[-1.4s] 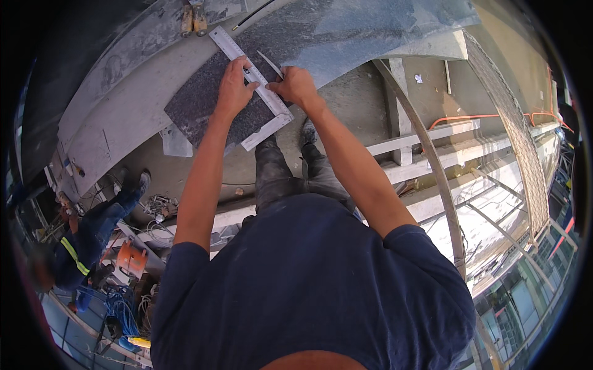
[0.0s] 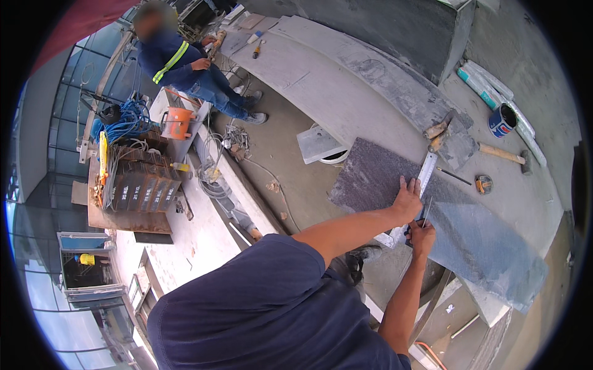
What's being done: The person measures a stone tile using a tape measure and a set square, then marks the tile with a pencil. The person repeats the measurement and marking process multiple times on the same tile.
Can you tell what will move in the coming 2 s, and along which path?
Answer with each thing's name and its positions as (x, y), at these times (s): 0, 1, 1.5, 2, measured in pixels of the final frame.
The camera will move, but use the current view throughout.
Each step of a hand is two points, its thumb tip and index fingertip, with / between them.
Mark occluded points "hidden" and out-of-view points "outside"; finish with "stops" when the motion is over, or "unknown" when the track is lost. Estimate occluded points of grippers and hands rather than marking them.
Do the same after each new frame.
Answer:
metal L-shaped set square: (418, 190) (409, 205) stops
thin flat gray strip: (426, 212) (413, 237) (424, 227) (422, 244)
left hand: (404, 213)/(413, 188) (396, 222)/(420, 184) stops
right hand: (409, 216)/(413, 225) (424, 190)/(426, 194) (423, 181)/(425, 191) (420, 207)/(420, 216)

